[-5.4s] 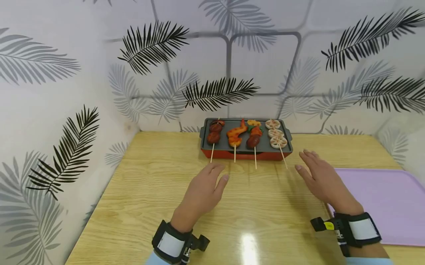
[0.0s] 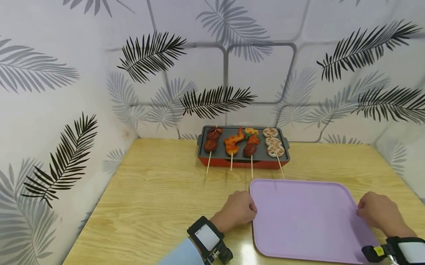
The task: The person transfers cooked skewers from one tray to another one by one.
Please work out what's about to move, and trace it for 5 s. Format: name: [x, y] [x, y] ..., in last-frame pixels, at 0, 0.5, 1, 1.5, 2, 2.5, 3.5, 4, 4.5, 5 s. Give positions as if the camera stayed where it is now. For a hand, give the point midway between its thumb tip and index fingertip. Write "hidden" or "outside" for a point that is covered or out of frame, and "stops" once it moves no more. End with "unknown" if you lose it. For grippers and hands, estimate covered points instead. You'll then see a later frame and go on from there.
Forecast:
lilac plastic tray: [307, 219] [291, 218] [276, 216] [260, 212] [251, 211] stops
lotus root slice skewer: [274, 144] [274, 144] [274, 144] [274, 144] [274, 144] [274, 144] [273, 143] [275, 143] [283, 156] [282, 191]
left hand: [251, 207] [237, 206] [224, 205] [211, 202] [202, 202] [201, 200] [199, 196] stops
right hand: [349, 205] [334, 203] [318, 201] [303, 198] [294, 198] [293, 187] [278, 164] [278, 165] [285, 186] [284, 219]

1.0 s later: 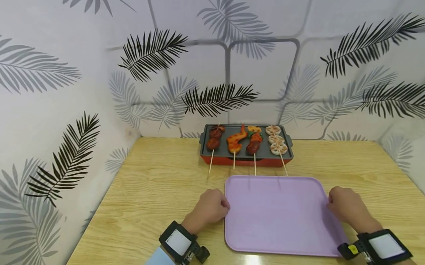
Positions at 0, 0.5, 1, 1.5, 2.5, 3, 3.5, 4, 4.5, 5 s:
lilac plastic tray: [280, 214] [264, 210] [254, 209] stops
lotus root slice skewer: [277, 141] [277, 141] [277, 141] [277, 141] [276, 141] [278, 141] [286, 154] [286, 189] [288, 197] [289, 198]
left hand: [227, 203] [214, 201] [205, 201] [204, 199] [201, 194] [201, 194] [201, 193] [201, 194] [202, 195] [201, 199]
right hand: [322, 199] [307, 197] [297, 196] [296, 185] [281, 162] [281, 163] [288, 184] [287, 218] [288, 223] [290, 226]

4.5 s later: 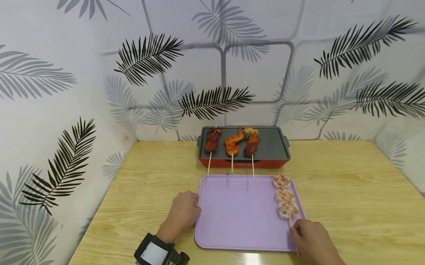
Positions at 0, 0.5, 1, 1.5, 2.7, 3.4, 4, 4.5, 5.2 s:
lotus root slice skewer: [286, 198] [287, 199] [274, 200] stops
mixed vegetable and meat skewer: [252, 142] [252, 142] [252, 142] [252, 142] [252, 142] [260, 142] [263, 156] [268, 177] [264, 196]
right hand: [286, 224] [289, 227] [289, 204] [260, 168] [253, 163] [260, 165] [263, 184] [268, 207] [266, 224]

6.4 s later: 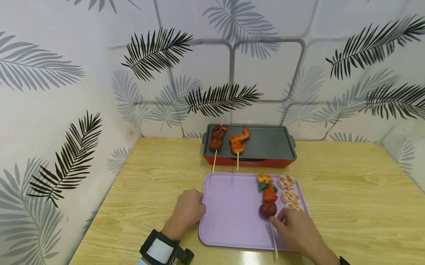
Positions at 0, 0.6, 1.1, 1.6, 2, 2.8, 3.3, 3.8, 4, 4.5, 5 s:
orange chicken wing skewer: [237, 141] [237, 141] [237, 141] [237, 141] [237, 141] [238, 142] [239, 155] [242, 190] [239, 194] [240, 197] [240, 197]
left hand: [202, 200] [204, 200] [201, 199] [216, 167] [238, 159] [241, 159] [241, 178] [244, 215] [243, 219] [244, 224] [243, 223]
right hand: [271, 214] [298, 197] stops

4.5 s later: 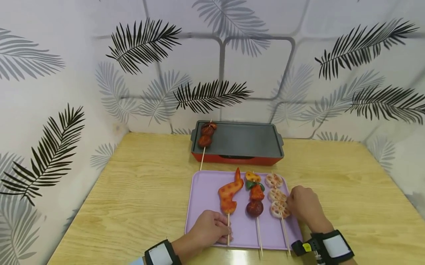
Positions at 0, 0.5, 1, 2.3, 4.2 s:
brown mushroom skewer: [207, 135] [207, 135] [207, 135] [207, 135] [207, 190]
left hand: [231, 221] [230, 221] [198, 168] [207, 156] [207, 221]

